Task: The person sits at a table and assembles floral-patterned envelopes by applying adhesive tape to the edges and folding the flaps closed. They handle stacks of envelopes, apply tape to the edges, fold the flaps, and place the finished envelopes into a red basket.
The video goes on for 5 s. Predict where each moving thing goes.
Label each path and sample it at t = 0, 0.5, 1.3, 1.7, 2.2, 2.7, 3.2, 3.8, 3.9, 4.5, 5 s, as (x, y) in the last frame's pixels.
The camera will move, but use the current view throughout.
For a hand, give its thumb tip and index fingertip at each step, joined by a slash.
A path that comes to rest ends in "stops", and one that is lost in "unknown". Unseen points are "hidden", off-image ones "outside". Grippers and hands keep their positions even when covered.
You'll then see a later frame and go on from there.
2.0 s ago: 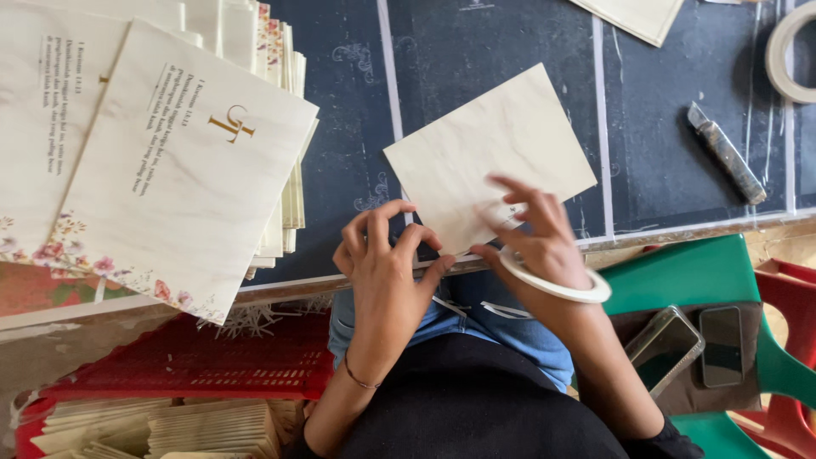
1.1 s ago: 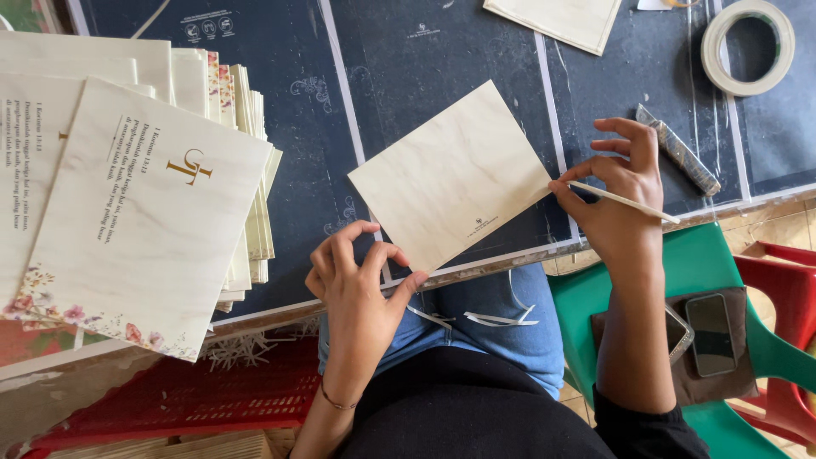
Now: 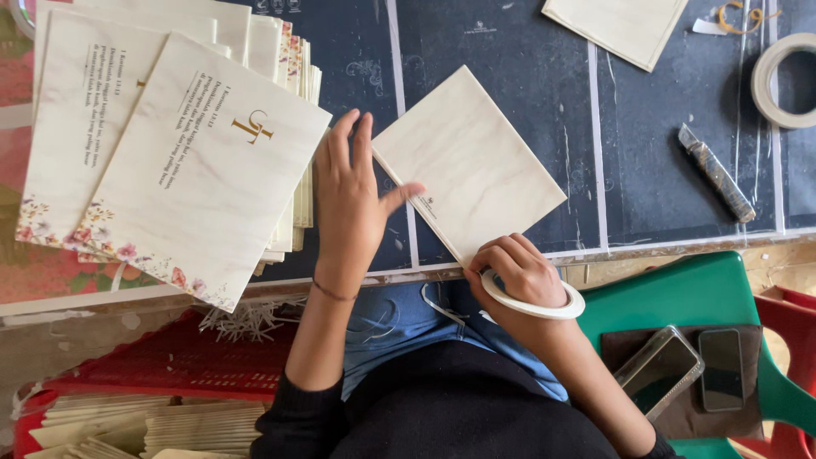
thin white tape roll: (533, 293) (510, 291) (535, 263) (538, 256) (626, 208) (609, 218) (524, 295) (537, 284) (536, 274) (559, 261) (672, 211)
cream floral envelope: (468, 167) (458, 152) (455, 148) (456, 148) (455, 149) (456, 147) (491, 163) stops
left hand: (420, 185)/(369, 119) (446, 241)/(433, 220) (452, 252)/(429, 220) (458, 255)/(431, 220) (457, 254)/(432, 221) (454, 252)/(430, 221) (445, 231)/(426, 206) (450, 254)/(431, 222) (449, 256)/(431, 221) (455, 258)/(427, 233) (455, 254)/(428, 234)
right hand: (468, 267)/(475, 270) (445, 260)/(452, 251) (468, 238)/(476, 236) (474, 234)/(480, 229) (552, 182)/(564, 178) (547, 187)/(553, 194) (458, 261)/(462, 265) (473, 252)/(475, 242) (470, 244)/(477, 241) (484, 235)/(490, 226) (598, 178)/(612, 176)

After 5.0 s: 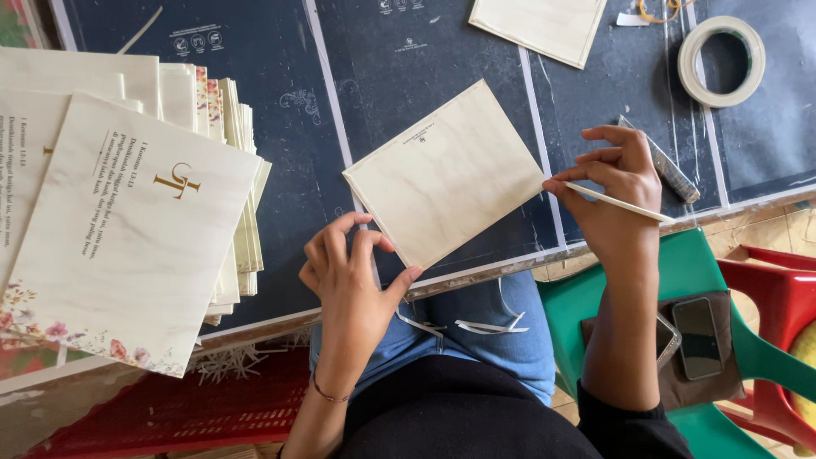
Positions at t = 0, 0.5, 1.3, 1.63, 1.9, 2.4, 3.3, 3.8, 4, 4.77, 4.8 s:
thin white tape roll: (620, 204) (600, 233) (481, 308) (482, 305) (482, 291) (521, 279) (531, 275) (552, 287) (550, 296) (602, 276) (617, 251)
cream floral envelope: (446, 176) (451, 175) (400, 182) (398, 185) (400, 184) (402, 180) (396, 179) (398, 185) (400, 181) (470, 193) (488, 166)
left hand: (418, 272)/(386, 257) (400, 254)/(368, 234) (399, 260)/(375, 243) (404, 278)/(377, 243) (402, 283)/(378, 248) (414, 283)/(377, 250) (366, 267)/(338, 248) (458, 252)/(447, 221) (463, 250)/(450, 219) (419, 312)/(377, 245) (386, 300)/(326, 238)
right hand: (547, 179)/(560, 176) (535, 213)/(544, 213) (417, 290)/(411, 266) (419, 275)/(423, 272) (417, 265)/(426, 265) (448, 251)/(452, 247) (475, 249)/(478, 246) (487, 250)/(484, 244) (489, 253)/(489, 253) (538, 233)/(569, 219) (555, 208)/(589, 194)

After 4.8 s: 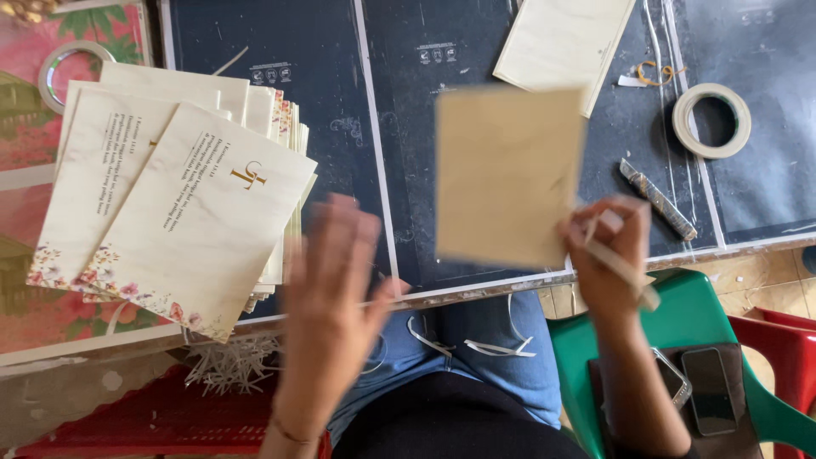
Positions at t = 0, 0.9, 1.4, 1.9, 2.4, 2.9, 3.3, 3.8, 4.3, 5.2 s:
thin white tape roll: (620, 266) (701, 266) (560, 299) (643, 328) (497, 307) (480, 311) (514, 309) (624, 299) (501, 334) (529, 356)
cream floral envelope: (507, 177) (540, 74) stops
cream floral envelope: (199, 221) (456, 234) (461, 225) (467, 231) (463, 218) (464, 217) (464, 217) (499, 190) (478, 247) (461, 215)
left hand: (410, 288)/(370, 221) (447, 260)/(467, 233) (444, 323)/(434, 252) (380, 211)/(374, 176) (407, 269)/(403, 264) (404, 275)/(401, 262) (406, 284)/(398, 264) (410, 269)/(417, 253) (420, 267)/(424, 259) (404, 281)/(408, 243)
right hand: (564, 226)/(595, 214) (672, 204)/(677, 188) (493, 252)/(498, 241) (582, 262)/(591, 248) (427, 285)/(433, 279) (415, 281)/(421, 281) (451, 271)/(455, 262) (557, 272)/(562, 275) (441, 349)/(444, 342) (465, 368)/(468, 357)

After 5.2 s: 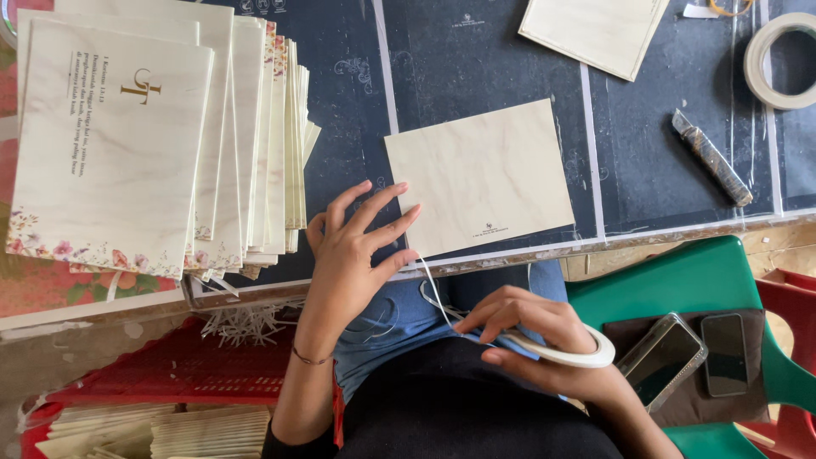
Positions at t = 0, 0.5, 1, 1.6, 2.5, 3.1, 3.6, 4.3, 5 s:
thin white tape roll: (558, 346) (597, 297) (679, 284) (524, 320) (635, 244) (674, 221) (663, 224) (563, 300) (538, 293)
cream floral envelope: (479, 179) (478, 175) (529, 151) (502, 163) (498, 169) (501, 167) (499, 168) (480, 181) (474, 148)
left hand: (416, 253)/(421, 211) (421, 259)/(421, 214) (420, 257)/(410, 183) (424, 229)/(441, 209) (453, 253)/(444, 213) (454, 249)/(447, 217) (453, 248)/(447, 216) (445, 236)/(421, 198) (446, 245)/(439, 199)
right hand: (486, 356)/(489, 343) (526, 266)/(527, 268) (607, 216)/(615, 205) (438, 335)/(442, 322) (553, 213)/(569, 216) (600, 193)/(612, 191) (594, 197)/(605, 195) (505, 271)/(510, 276) (475, 250)/(473, 235)

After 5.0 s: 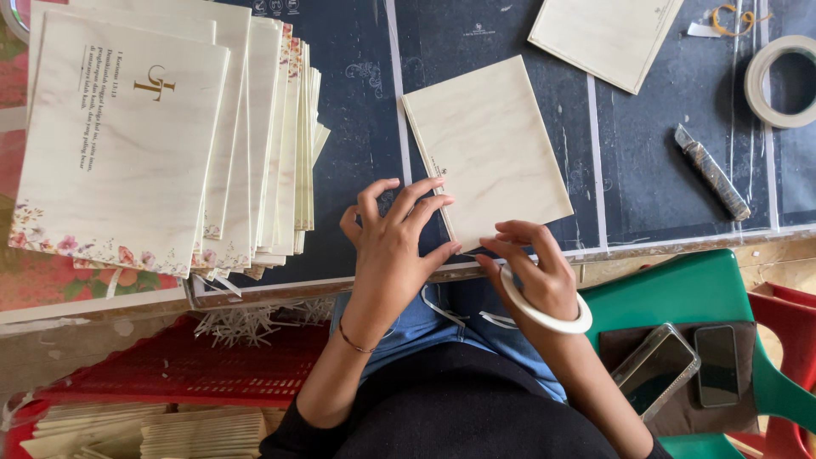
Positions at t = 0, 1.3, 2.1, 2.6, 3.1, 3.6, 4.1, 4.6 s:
thin white tape roll: (546, 300) (635, 240) (514, 294) (542, 294) (541, 282) (579, 283) (681, 252) (637, 274)
cream floral envelope: (486, 154) (486, 152) (518, 181) (516, 183) (516, 180) (517, 181) (516, 180) (508, 177)
left hand: (454, 250)/(449, 203) (464, 254)/(444, 229) (458, 244)/(449, 227) (456, 263)/(448, 229) (466, 260)/(447, 227) (462, 265)/(444, 230) (461, 260)/(444, 231) (434, 240)/(419, 211)
right hand: (483, 255)/(483, 241) (569, 206)/(582, 208) (459, 263)/(464, 243) (480, 256)/(486, 255) (478, 250)/(489, 252) (515, 247)/(519, 241) (616, 215)/(631, 213) (585, 229)/(593, 238)

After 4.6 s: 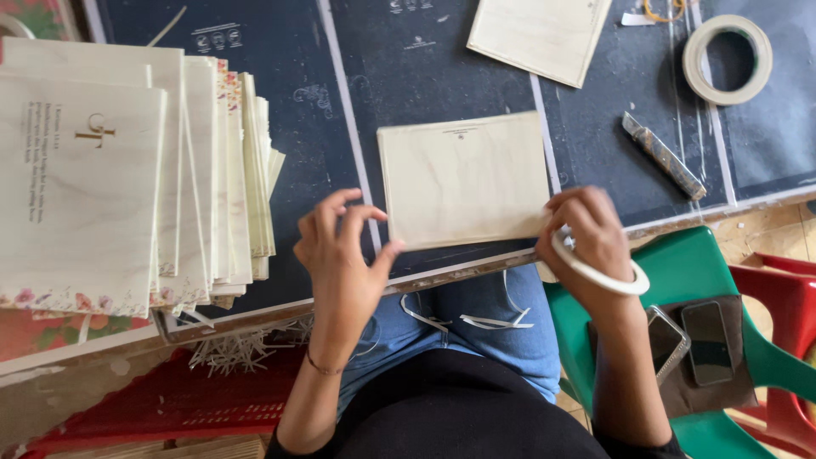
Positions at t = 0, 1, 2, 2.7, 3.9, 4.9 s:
thin white tape roll: (599, 264) (517, 288) (589, 208) (554, 256) (569, 325) (666, 138)
cream floral envelope: (464, 181) (421, 166) (421, 165) (408, 165) (402, 184) (539, 9)
cream floral envelope: (54, 196) (54, 196) (54, 196) (54, 196) (54, 196) (177, 228)
left hand: (400, 250)/(380, 224) (430, 262)/(405, 234) (435, 267)/(407, 238) (384, 257)/(364, 235) (484, 268)/(451, 189) (261, 278)/(222, 235)
right hand: (546, 224)/(553, 232) (451, 256)/(451, 248) (512, 194)/(521, 190) (498, 223)/(500, 223) (504, 286)/(511, 281) (609, 65)/(662, 55)

